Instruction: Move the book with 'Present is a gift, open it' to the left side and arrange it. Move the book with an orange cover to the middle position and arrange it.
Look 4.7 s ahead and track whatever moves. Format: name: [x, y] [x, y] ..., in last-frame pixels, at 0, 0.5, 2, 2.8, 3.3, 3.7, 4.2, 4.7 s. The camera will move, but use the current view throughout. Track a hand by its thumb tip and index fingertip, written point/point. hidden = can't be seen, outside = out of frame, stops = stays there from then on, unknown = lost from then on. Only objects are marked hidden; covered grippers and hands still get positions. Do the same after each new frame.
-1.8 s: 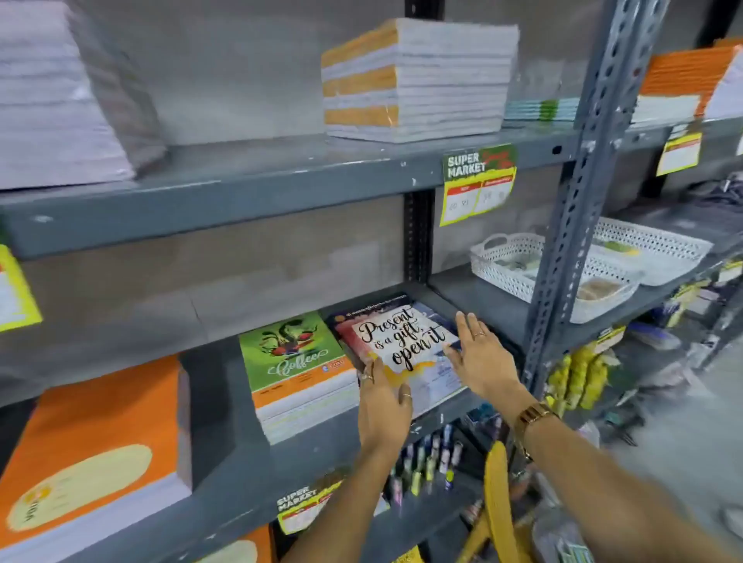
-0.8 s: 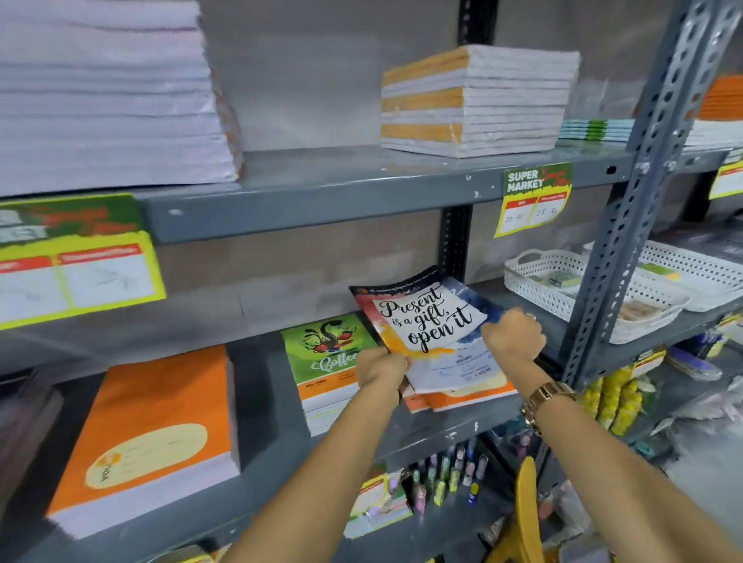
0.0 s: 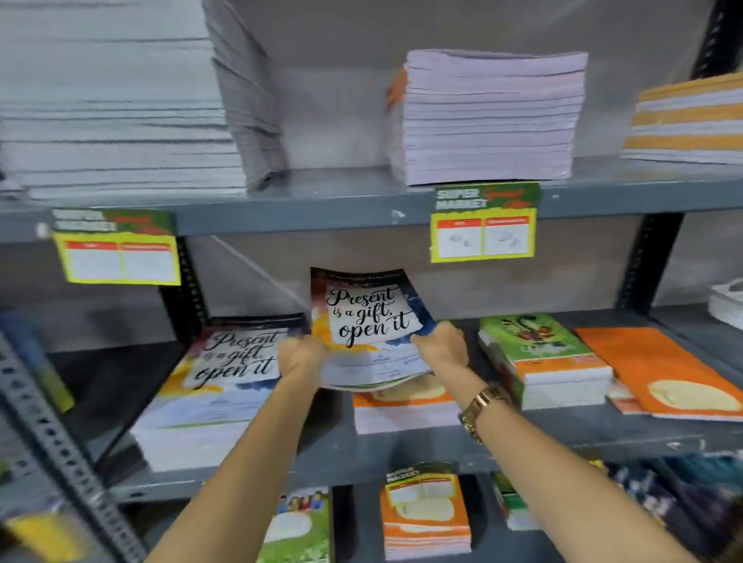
'Present is a gift, open it' book: [366, 329] [249, 352] hidden hidden hidden [234, 363] stops
orange notebook: [659, 370] [659, 370] [659, 370] [680, 365] [632, 320] [508, 318] [414, 343] [404, 356]
left hand: [314, 348]/[318, 354] [184, 364]/[190, 361] [614, 347]/[606, 330] [659, 399]/[662, 388] [597, 361]/[605, 344] [474, 362]/[475, 349] [374, 377]/[372, 365] [366, 379]/[362, 378]
right hand: [412, 335]/[419, 344] [288, 377]/[307, 366] [701, 377]/[712, 348] outside [704, 356]/[701, 351] [577, 349]/[568, 342] [465, 362]/[467, 360] [456, 367]/[466, 354]

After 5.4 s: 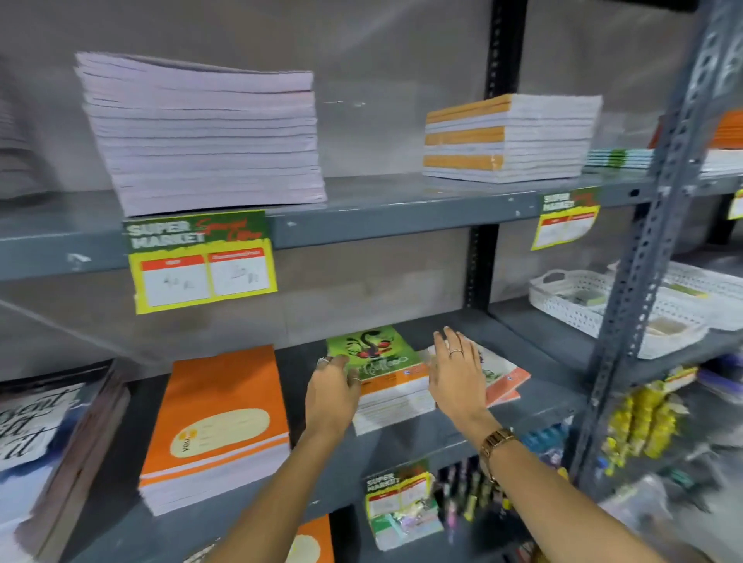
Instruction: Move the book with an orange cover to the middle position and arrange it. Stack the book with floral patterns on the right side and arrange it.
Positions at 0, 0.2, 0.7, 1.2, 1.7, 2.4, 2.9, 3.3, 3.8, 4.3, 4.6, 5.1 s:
floral notebook: [493, 367] [493, 367] [493, 367] [477, 357] [490, 320] [374, 350] [378, 361] stops
floral notebook: [502, 397] [502, 397] [502, 397] [502, 397] [502, 397] [502, 397] [502, 397] [502, 397] [502, 397] [497, 332] [507, 331] [432, 326]
left hand: [348, 368]/[345, 356] [402, 370]/[400, 358] [466, 398]/[461, 375] [492, 418]/[457, 383] [461, 446]/[442, 406] [379, 478]/[364, 434] [391, 475]/[379, 432] [435, 462]/[423, 423] [468, 442]/[456, 409] [468, 449]/[459, 410] [456, 457]/[452, 416] [415, 472]/[412, 431]
right hand: [433, 361]/[437, 330] [475, 361]/[478, 332] [504, 373]/[524, 350] [497, 370]/[513, 368] [520, 318]/[528, 314] [414, 347]/[419, 352] [421, 350]/[431, 346] [479, 366]/[496, 361] [475, 384]/[504, 386] [483, 385]/[503, 382] [514, 361]/[519, 365] [462, 325]/[464, 326]

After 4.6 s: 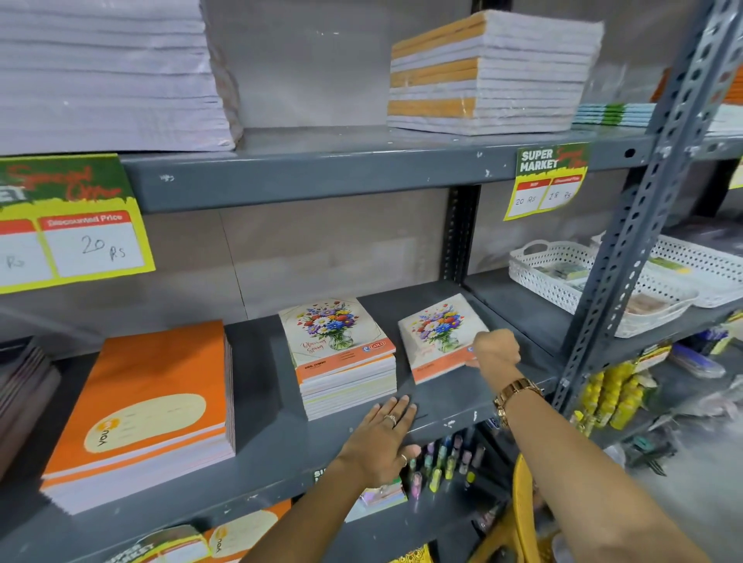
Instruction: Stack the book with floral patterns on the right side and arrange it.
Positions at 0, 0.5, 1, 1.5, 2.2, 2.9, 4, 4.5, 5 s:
floral notebook: [445, 337] [372, 300] [307, 335] [316, 338] [321, 335] [325, 337] [329, 335] stops
left hand: [414, 444]/[413, 399] [368, 461]/[368, 416] [320, 474]/[324, 426] [301, 431]/[301, 427] [323, 373]/[305, 348] [313, 375]/[306, 353] [308, 384]/[304, 355] [306, 382]/[300, 355] [307, 386]/[297, 357]
right hand: [484, 341]/[490, 344] [428, 303]/[431, 304] [374, 324]/[385, 331] [382, 327]/[395, 327] [389, 306]/[379, 330] [402, 318]/[383, 339] [392, 344]/[375, 350] [391, 343]/[381, 339] [393, 343]/[380, 340]

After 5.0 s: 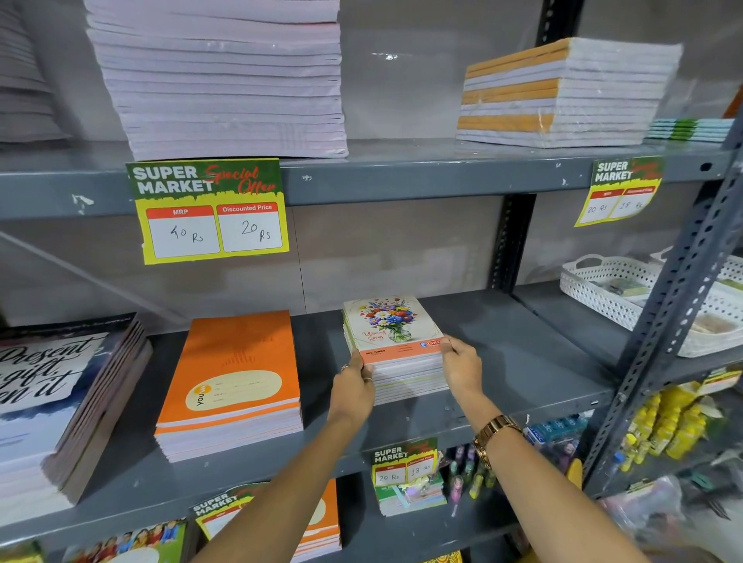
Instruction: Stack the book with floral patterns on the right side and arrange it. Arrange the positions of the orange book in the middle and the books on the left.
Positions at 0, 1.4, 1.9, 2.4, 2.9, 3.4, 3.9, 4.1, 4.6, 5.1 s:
left hand: [368, 374]/[359, 347] [363, 374]/[349, 332] [235, 413]/[225, 363] [199, 417]/[198, 380] [191, 420]/[199, 377] [193, 422]/[197, 381] [193, 423]/[199, 383] [188, 431]/[171, 374] [6, 481]/outside outside
right hand: [449, 341]/[435, 338] [415, 359]/[411, 324] [280, 398]/[278, 351] [257, 407]/[260, 370] [265, 409]/[261, 372] [266, 410]/[261, 375] [265, 410]/[259, 373] [253, 410]/[255, 364] [91, 448]/[92, 387] outside/[35, 409]

